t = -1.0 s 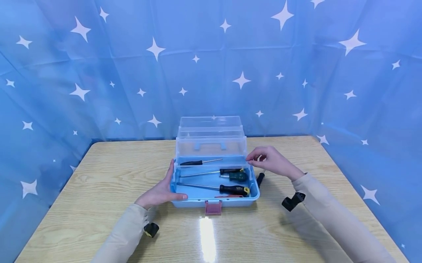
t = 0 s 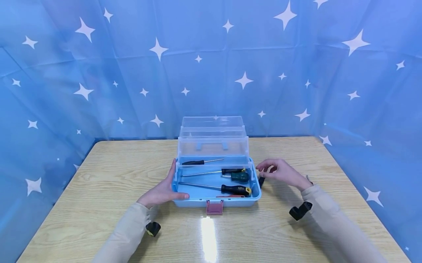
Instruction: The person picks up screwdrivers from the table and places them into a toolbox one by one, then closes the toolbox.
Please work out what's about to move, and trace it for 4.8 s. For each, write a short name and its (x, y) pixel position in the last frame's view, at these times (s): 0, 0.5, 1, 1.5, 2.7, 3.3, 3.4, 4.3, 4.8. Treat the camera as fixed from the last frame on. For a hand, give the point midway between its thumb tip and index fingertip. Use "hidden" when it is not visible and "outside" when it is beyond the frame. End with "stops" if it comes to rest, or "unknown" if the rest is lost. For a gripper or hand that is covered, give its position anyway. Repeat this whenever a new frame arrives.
large black-handled screwdriver: (262, 179) (263, 177) (265, 178) (268, 180) (273, 181) (275, 177) (276, 174) (272, 168) (266, 164)
right hand: (264, 171) (264, 178) (266, 181) (269, 183) (271, 183) (277, 178) (278, 176) (276, 168) (270, 164)

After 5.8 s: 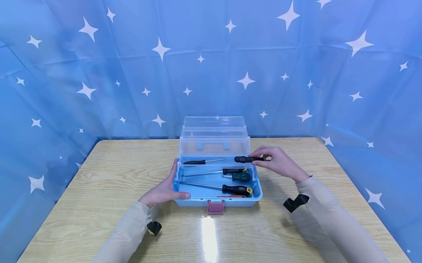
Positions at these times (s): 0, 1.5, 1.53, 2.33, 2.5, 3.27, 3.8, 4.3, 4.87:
large black-handled screwdriver: (252, 159) (235, 151) (234, 151) (217, 150) (214, 150) (202, 155) stops
right hand: (256, 160) (240, 151) (239, 151) (221, 152) (217, 151) (207, 153) (227, 153) (252, 158) (270, 161)

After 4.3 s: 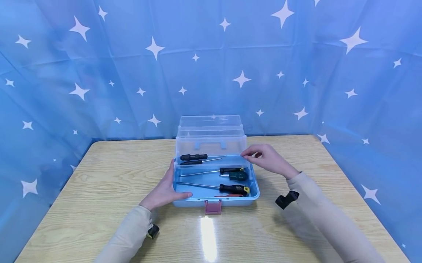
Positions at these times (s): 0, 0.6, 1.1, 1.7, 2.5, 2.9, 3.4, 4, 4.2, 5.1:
right hand: (248, 157) (266, 159) (273, 161) (284, 165) (296, 174) (302, 175) (309, 174) (315, 181) (316, 184) (316, 189)

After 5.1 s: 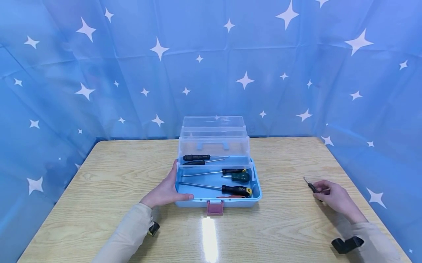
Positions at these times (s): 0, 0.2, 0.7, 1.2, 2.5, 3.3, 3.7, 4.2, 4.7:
small black screwdriver: (313, 188) (312, 188) (307, 186) (301, 182) (288, 175) (277, 170) (268, 167) (255, 163) (250, 158)
right hand: (320, 191) (320, 191) (314, 189) (308, 185) (295, 177) (284, 173) (276, 169) (264, 165) (259, 158)

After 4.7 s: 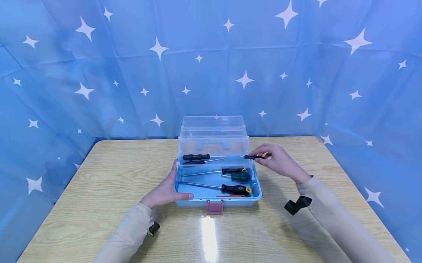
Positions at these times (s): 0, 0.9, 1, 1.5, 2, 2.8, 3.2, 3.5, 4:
small black screwdriver: (249, 157) (239, 159) (238, 160) (236, 164) stops
right hand: (259, 158) (247, 158) (245, 159) (250, 156) (262, 157) (265, 161) (267, 157) (264, 151) (253, 143)

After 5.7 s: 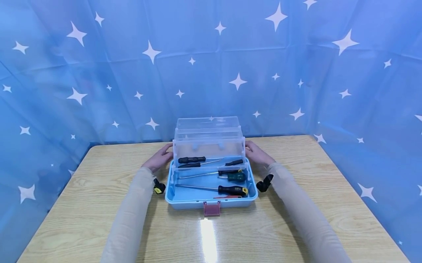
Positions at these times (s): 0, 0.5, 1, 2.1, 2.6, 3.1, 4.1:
blue toolbox with clear lid: (210, 171) (211, 169) (210, 168) (210, 173) (210, 176) (212, 172) (213, 154)
left hand: (180, 148) (179, 144) (175, 145) (171, 146) (171, 156) (175, 163) (182, 153)
right hand: (244, 144) (246, 140) (249, 140) (264, 141) (260, 151) (258, 162) (255, 153)

